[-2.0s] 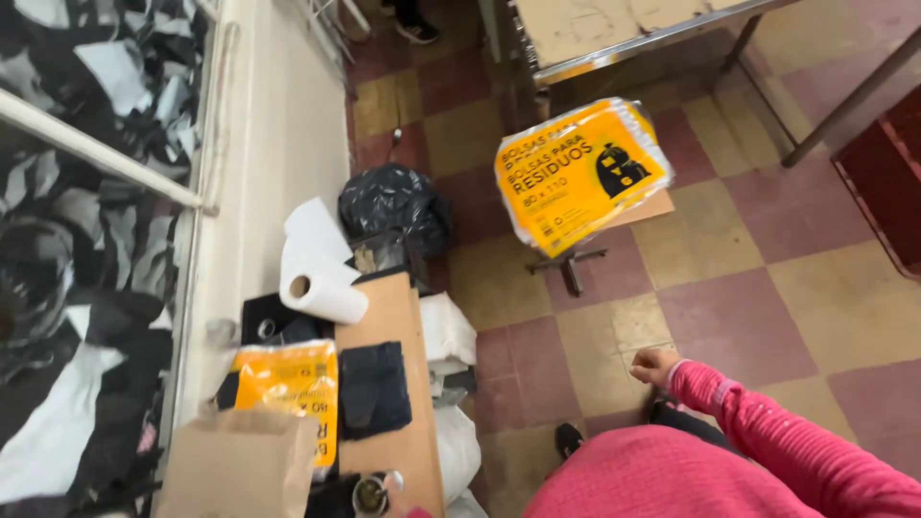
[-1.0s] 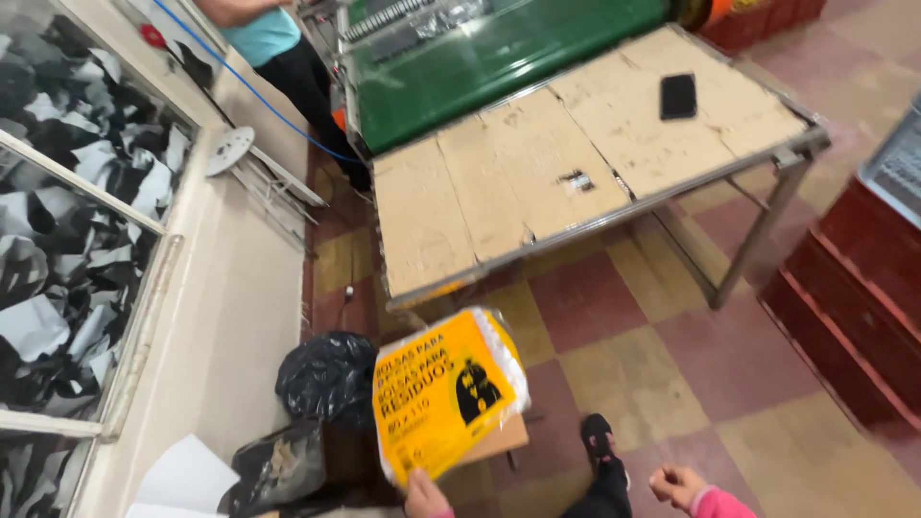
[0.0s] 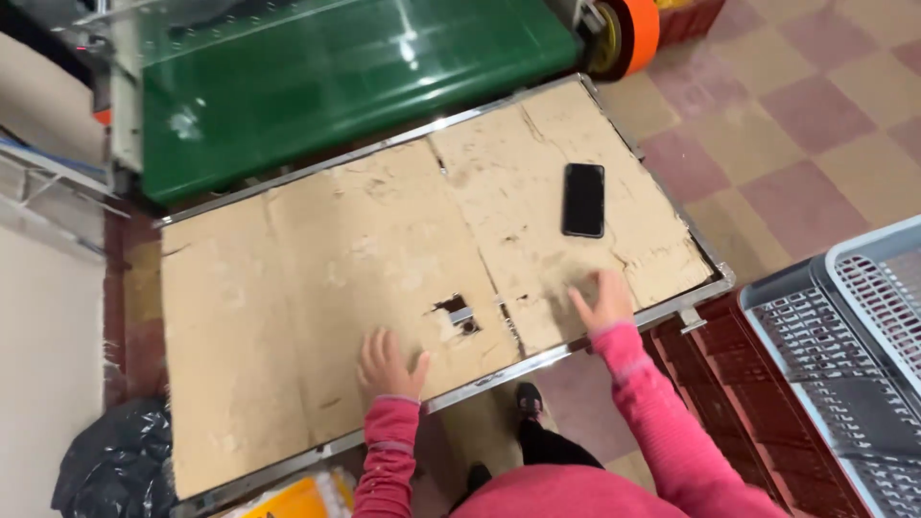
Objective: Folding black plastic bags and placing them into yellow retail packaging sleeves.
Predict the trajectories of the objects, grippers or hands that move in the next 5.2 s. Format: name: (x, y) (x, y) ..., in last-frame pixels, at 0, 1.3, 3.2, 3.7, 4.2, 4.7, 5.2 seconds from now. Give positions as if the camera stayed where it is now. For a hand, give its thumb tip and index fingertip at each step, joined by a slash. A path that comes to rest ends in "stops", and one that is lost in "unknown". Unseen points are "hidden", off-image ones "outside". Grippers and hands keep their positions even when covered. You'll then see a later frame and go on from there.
left hand: (424, 352)/(392, 334) (346, 321)/(341, 323) (341, 327)/(336, 344) (338, 329)/(334, 347) (342, 323)/(339, 339) stops
right hand: (566, 291)/(589, 280) (468, 266)/(483, 233) unknown

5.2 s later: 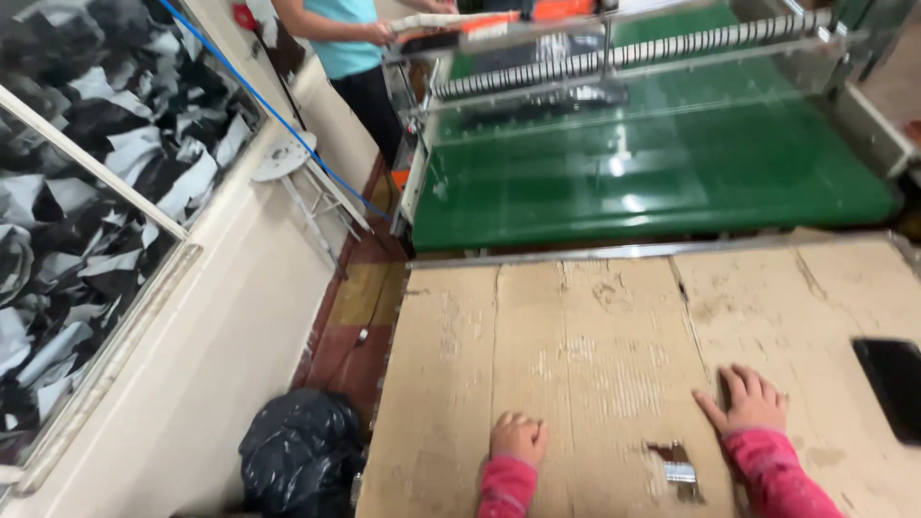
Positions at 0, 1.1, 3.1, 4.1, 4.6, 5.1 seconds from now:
black plastic bag: (540, 86) (540, 86) (587, 360) (609, 341) (610, 356) (605, 345)
left hand: (544, 423)/(536, 442) (544, 422)/(534, 438) (309, 426)/(307, 406) (444, 513)/outside (615, 367)/(599, 329) (607, 350)/(591, 322)
right hand: (693, 393)/(721, 367) (690, 397)/(720, 369) outside (769, 495)/(788, 502) (689, 309)/(719, 293) (662, 283)/(680, 270)

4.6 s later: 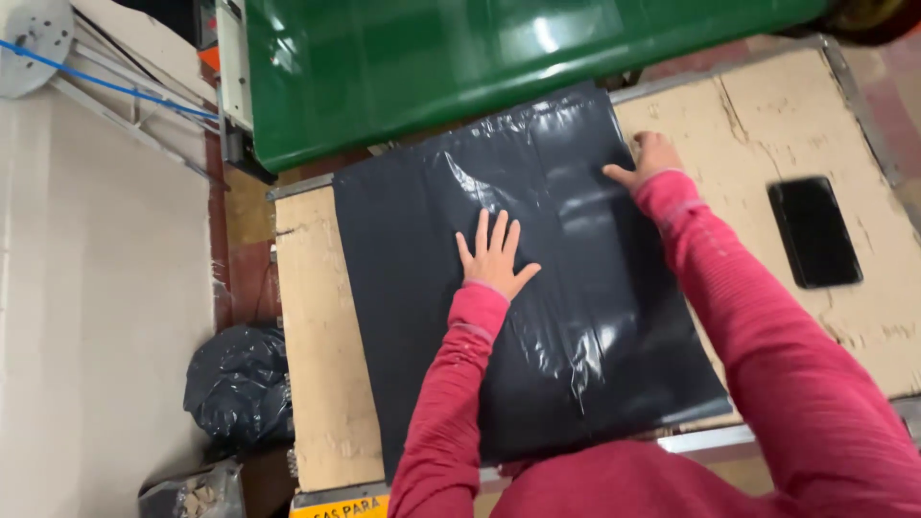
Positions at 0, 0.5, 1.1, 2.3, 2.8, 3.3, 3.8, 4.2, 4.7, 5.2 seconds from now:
black plastic bag: (525, 281) (523, 267) (535, 311) (525, 292) (540, 296) (527, 293) (533, 284) (539, 294) (583, 312) (604, 323)
left hand: (534, 269)/(512, 228) (524, 243)/(504, 212) (359, 273)/(351, 260) (361, 367)/(366, 363) (404, 296)/(400, 281) (399, 250)/(383, 252) (454, 293)/(426, 264) (454, 382)/(449, 377) (485, 304)/(506, 316) (543, 300)/(516, 286)
right hand: (608, 172)/(640, 144) (578, 138)/(596, 115) (665, 209)/(635, 206) (683, 289)/(682, 285) (641, 225)/(644, 206) (600, 187)/(625, 182) (585, 261)/(608, 214) (500, 387)/(489, 334) (590, 366)/(586, 368) (659, 366)/(672, 361)

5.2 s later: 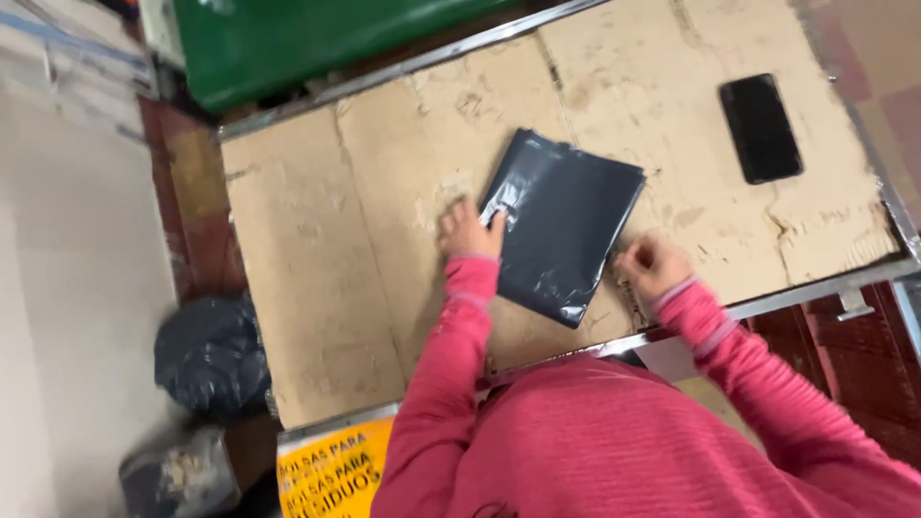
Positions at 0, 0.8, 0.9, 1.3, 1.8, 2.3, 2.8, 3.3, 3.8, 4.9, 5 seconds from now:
black plastic bag: (561, 226) (503, 248) (509, 247) (516, 249) (580, 274) (568, 289) (533, 239) (467, 289) (482, 302) (486, 225) (484, 225)
yellow packaging sleeve: (338, 482) (361, 514) (366, 517) (341, 503) (348, 267) (371, 218) (365, 211) (346, 207) (401, 227) (485, 237) (488, 237)
left hand: (502, 215)/(474, 205) (437, 460)/(415, 469) (434, 458)/(420, 468) (341, 504)/(349, 498) (433, 246)/(431, 245) (456, 239)/(434, 242) (422, 294)/(410, 278) (377, 307)/(369, 302) (419, 343)/(412, 318) (509, 341)/(521, 340) (518, 343)/(527, 345)
right hand: (615, 263)/(627, 258) (524, 222)/(515, 196) (531, 220)/(518, 205) (548, 222)/(543, 204) (639, 256)/(635, 239) (625, 271)/(618, 261) (587, 230)/(594, 222) (476, 214)/(487, 208) (509, 239)/(512, 238) (515, 266)/(515, 279) (517, 263)/(512, 267)

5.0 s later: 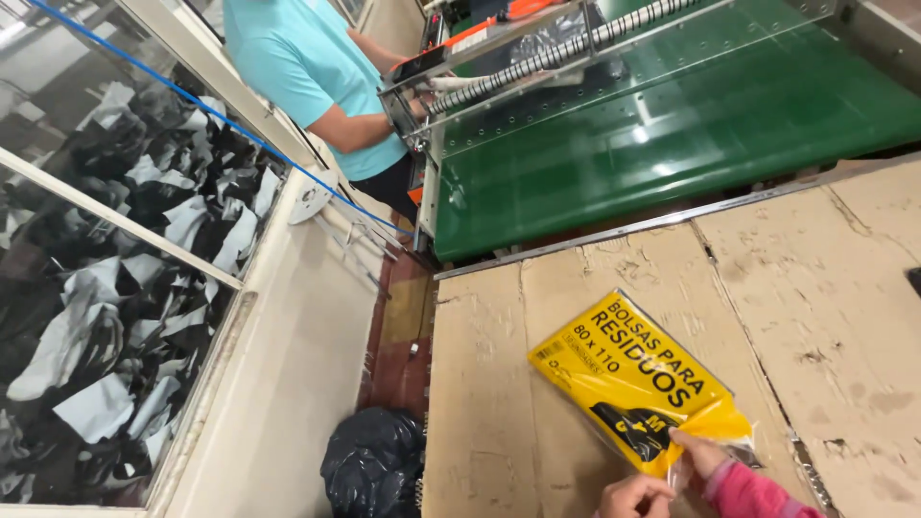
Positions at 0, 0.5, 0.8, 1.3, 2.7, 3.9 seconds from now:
black plastic bag: (638, 381) outside hidden hidden hidden hidden
yellow packaging sleeve: (638, 381) outside hidden hidden hidden hidden
left hand: (661, 493)/(671, 496) (702, 468)/(710, 471) (789, 479)/(799, 483) (903, 483)/(911, 494) (681, 494)/(682, 493) (595, 423)/(599, 425)
right hand: (670, 427)/(665, 431) outside unknown

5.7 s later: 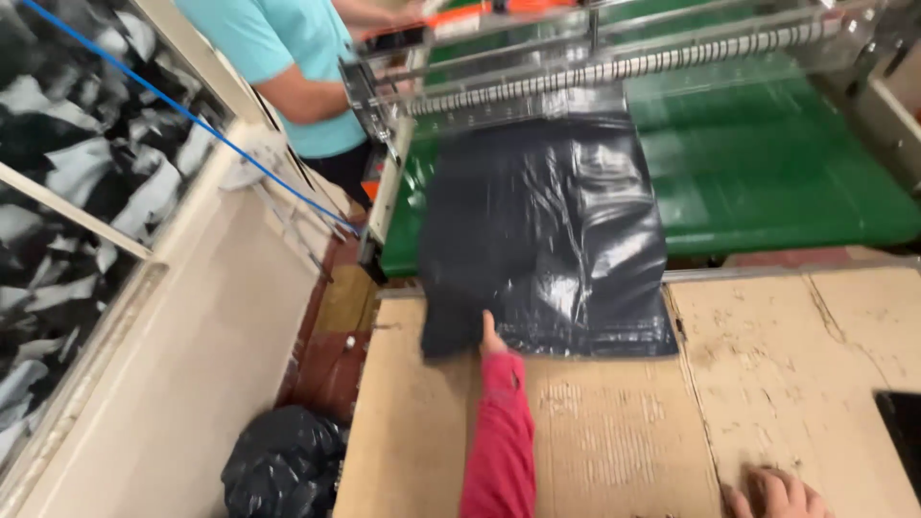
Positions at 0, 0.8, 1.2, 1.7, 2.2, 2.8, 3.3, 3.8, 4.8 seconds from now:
black plastic bag: (544, 230) (574, 445) (577, 401) (571, 401) (590, 433) (586, 398) (592, 440) (598, 431) (604, 450)
right hand: (730, 494)/(750, 467) outside (726, 402)/(724, 414) (759, 502)/(764, 487) (717, 425)/(739, 409) (658, 294)/(665, 283) (714, 377)/(692, 371) (611, 382)/(615, 340) outside

